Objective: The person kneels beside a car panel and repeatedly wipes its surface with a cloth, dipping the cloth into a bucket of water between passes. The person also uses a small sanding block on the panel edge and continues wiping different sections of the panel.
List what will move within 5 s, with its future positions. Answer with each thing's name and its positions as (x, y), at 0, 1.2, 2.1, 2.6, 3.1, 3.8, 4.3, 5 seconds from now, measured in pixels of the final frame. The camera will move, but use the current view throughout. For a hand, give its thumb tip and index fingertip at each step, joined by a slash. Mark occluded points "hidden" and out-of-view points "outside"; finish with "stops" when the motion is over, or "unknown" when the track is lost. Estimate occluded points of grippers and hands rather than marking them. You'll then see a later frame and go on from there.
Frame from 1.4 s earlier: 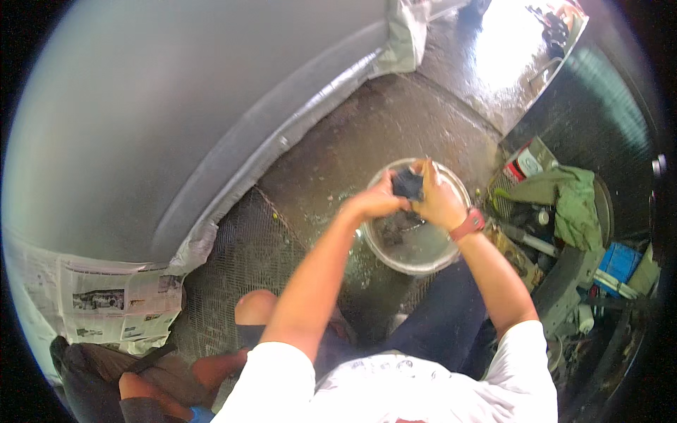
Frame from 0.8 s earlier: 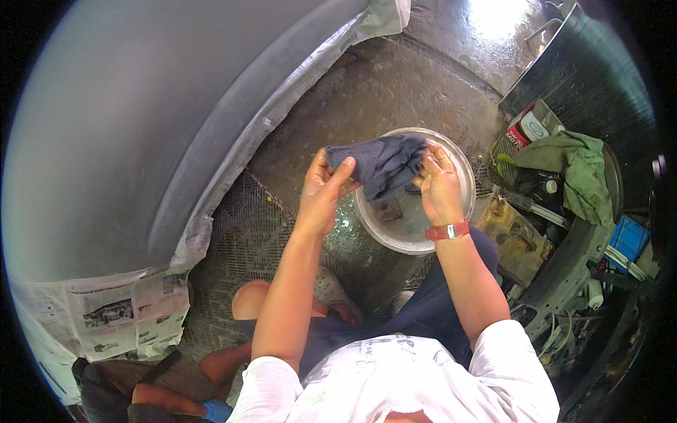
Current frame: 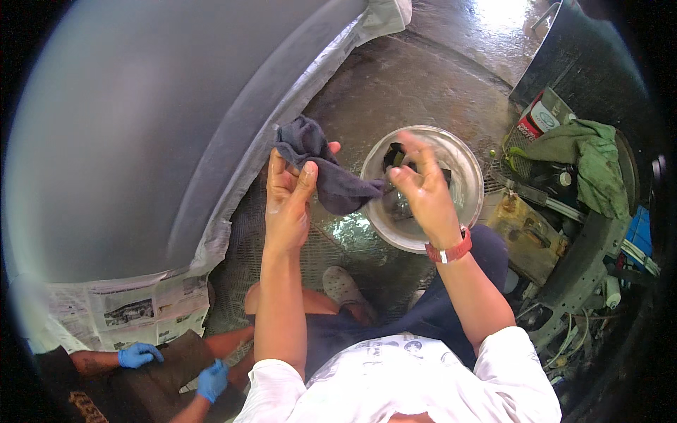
dark blue-grey cloth: (323, 167) (383, 187) (405, 214) (347, 208) (285, 162) (341, 157) (386, 175) (325, 147)
white plastic bucket: (421, 189) (421, 189) (421, 189) (421, 189) (435, 185) (462, 114) (473, 116) (473, 116)
left hand: (314, 161)/(306, 133) (387, 239)/(366, 163) (400, 227)/(399, 215) (309, 189)/(312, 182) (255, 145)/(266, 139) (342, 156)/(357, 128) (343, 155)/(377, 161) (285, 150)/(273, 137)
right hand: (393, 174)/(404, 140) (391, 219)/(395, 198) (427, 202)/(408, 199) (367, 218)/(365, 201) (404, 241)/(396, 220) (420, 155)/(426, 114) (404, 155)/(430, 125) (408, 135)/(418, 107)

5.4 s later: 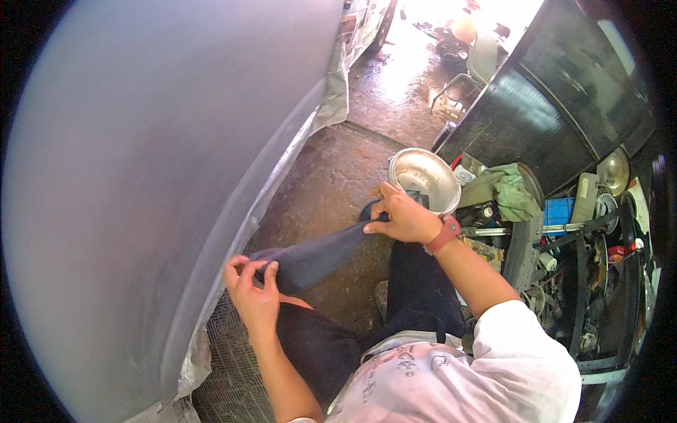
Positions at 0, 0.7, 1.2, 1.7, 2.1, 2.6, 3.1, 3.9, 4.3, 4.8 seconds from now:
dark blue-grey cloth: (317, 256) (295, 269) (187, 402) (182, 390) (185, 345) (219, 243) (274, 143) (315, 94) (280, 110) (266, 141)
left hand: (271, 266)/(263, 263) (271, 286)/(289, 260) (190, 420)/(180, 409) (175, 403)/(182, 400) (184, 360)/(194, 365) (243, 242)/(224, 256) (292, 160)/(272, 161) (300, 91)/(304, 82) (284, 125)/(293, 106) (270, 158)/(277, 149)
right hand: (370, 232)/(374, 215) (317, 304)/(295, 292) (393, 151)/(393, 138) (396, 146)/(399, 135) (394, 139)/(396, 136) (395, 144)/(397, 148) (394, 145)/(397, 153) (392, 147)/(398, 154) stops

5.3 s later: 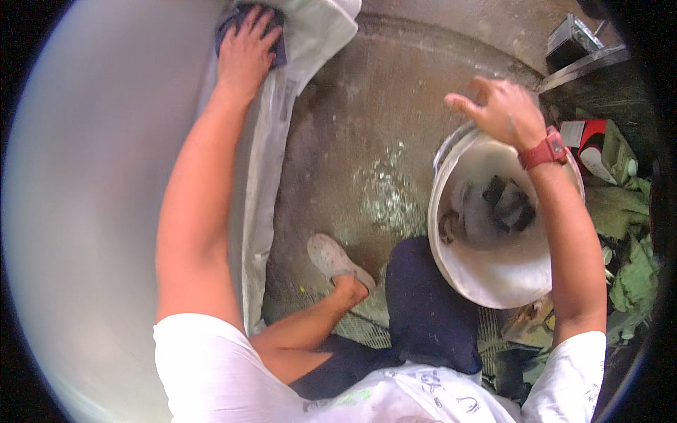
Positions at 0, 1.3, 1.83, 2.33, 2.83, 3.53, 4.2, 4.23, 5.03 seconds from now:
dark blue-grey cloth: (251, 36) (238, 334) (227, 189) (234, 308) (244, 340) (237, 330) (217, 362) (216, 362) (181, 241)
small yellow sanding block wrapped in sandpaper: (511, 207) hidden hidden hidden hidden (506, 194) (506, 229) (507, 228) (506, 251)
long dark sanding block: (495, 192) hidden hidden hidden hidden hidden (492, 198) (491, 197) (478, 191)
left hand: (268, 54)/(278, 26) (227, 334)/(229, 350) (208, 223)/(246, 218) (216, 321)/(237, 323) (249, 336)/(244, 340) (220, 335)/(223, 325) (203, 355)/(199, 368) (202, 354)/(197, 368) (200, 235)/(183, 212)
right hand: (451, 101)/(477, 88) (470, 65)/(485, 59) (472, 63)/(487, 56) (477, 53)/(487, 49) (524, 140)/(522, 126) (495, 191)/(505, 166) (512, 184)/(500, 172) (511, 184)/(499, 172) (520, 230)/(513, 213)

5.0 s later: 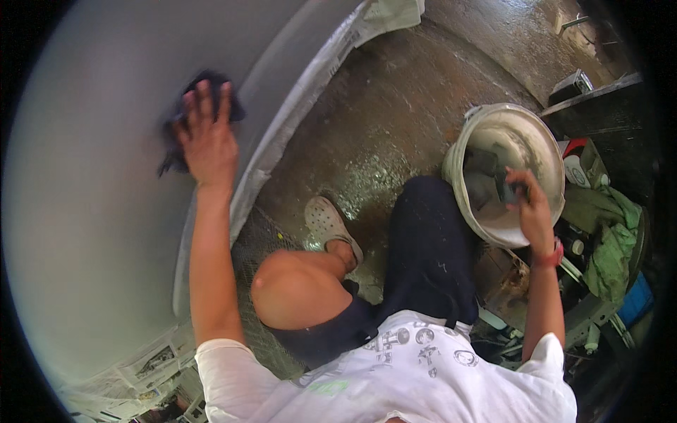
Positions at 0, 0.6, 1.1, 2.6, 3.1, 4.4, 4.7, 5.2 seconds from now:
dark blue-grey cloth: (201, 118) outside (177, 145) (116, 314) (158, 315) (197, 284) (217, 220) (198, 281)
small yellow sanding block wrapped in sandpaper: (513, 191) (506, 208) (508, 203) (502, 192) (515, 181) (531, 166) (526, 171) (399, 147)
left hand: (221, 123)/(224, 85) outside (210, 154)/(194, 116) (113, 284)/(99, 313) (141, 326)/(160, 328) (182, 300)/(200, 294) (197, 238)/(218, 242) (181, 290)/(193, 274)
right hand: (516, 193)/(513, 176) (511, 216)/(508, 196) (513, 208)/(509, 191) (503, 191)/(498, 178) (511, 177)/(511, 168) (521, 166)/(521, 159) (536, 161)/(534, 145) (404, 148)/(397, 105)

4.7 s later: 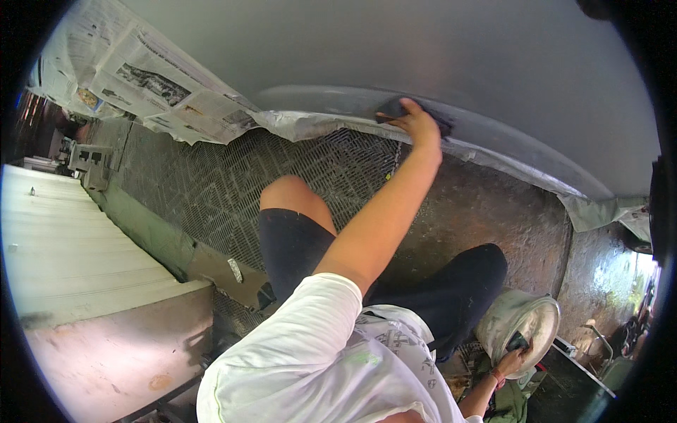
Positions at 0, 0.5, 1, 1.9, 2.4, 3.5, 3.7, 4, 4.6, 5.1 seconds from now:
dark blue-grey cloth: (413, 116) (301, 100) (434, 157) (304, 129) (308, 128) (311, 130) stops
small yellow sanding block wrapped in sandpaper: (516, 344) (557, 277) (483, 196) (359, 108) (360, 95) (365, 99) (355, 99) (369, 99) (359, 96) (363, 98)
left hand: (389, 98)/(373, 117) (285, 83)/(301, 89) (430, 129)/(439, 138) (301, 136)/(294, 135) (305, 135)/(299, 132) (307, 138)/(301, 136) (309, 138)/(301, 137) stops
right hand: (527, 347)/(534, 340) (565, 284)/(573, 267) (484, 213)/(485, 197) (366, 127)/(339, 105) (373, 117)/(347, 94) (370, 121)/(347, 96) (364, 121)/(344, 95) (372, 121)/(348, 94) stops

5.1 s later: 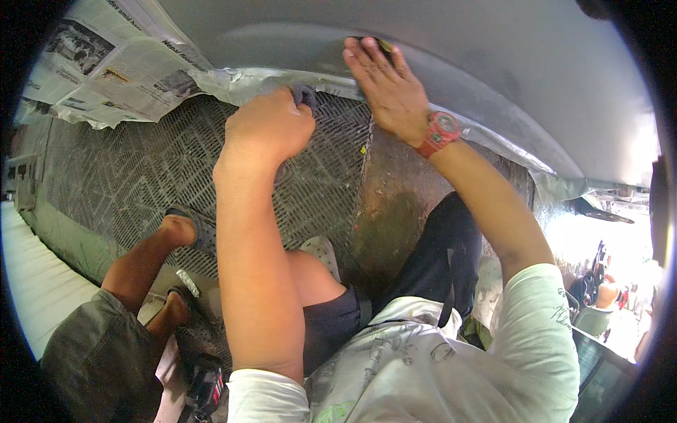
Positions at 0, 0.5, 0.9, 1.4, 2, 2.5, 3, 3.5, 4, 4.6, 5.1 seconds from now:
dark blue-grey cloth: (304, 97) (305, 98) (308, 99) (311, 100) (304, 98) (300, 120) (455, 199) (522, 260) stops
small yellow sanding block wrapped in sandpaper: (371, 57) (386, 58) (367, 55) (343, 51) (346, 53) (386, 111) (471, 158) (340, 59) (372, 87) (336, 81) (315, 76)
left hand: (306, 106)/(283, 105) (305, 106)/(284, 105) (307, 106)/(287, 106) (309, 108)/(287, 105) (305, 109)/(284, 104) (326, 112)/(307, 99) (459, 149)/(446, 129) (372, 54)/(325, 39) (399, 78)/(354, 70) (369, 68)/(323, 65) (359, 63)/(313, 60)

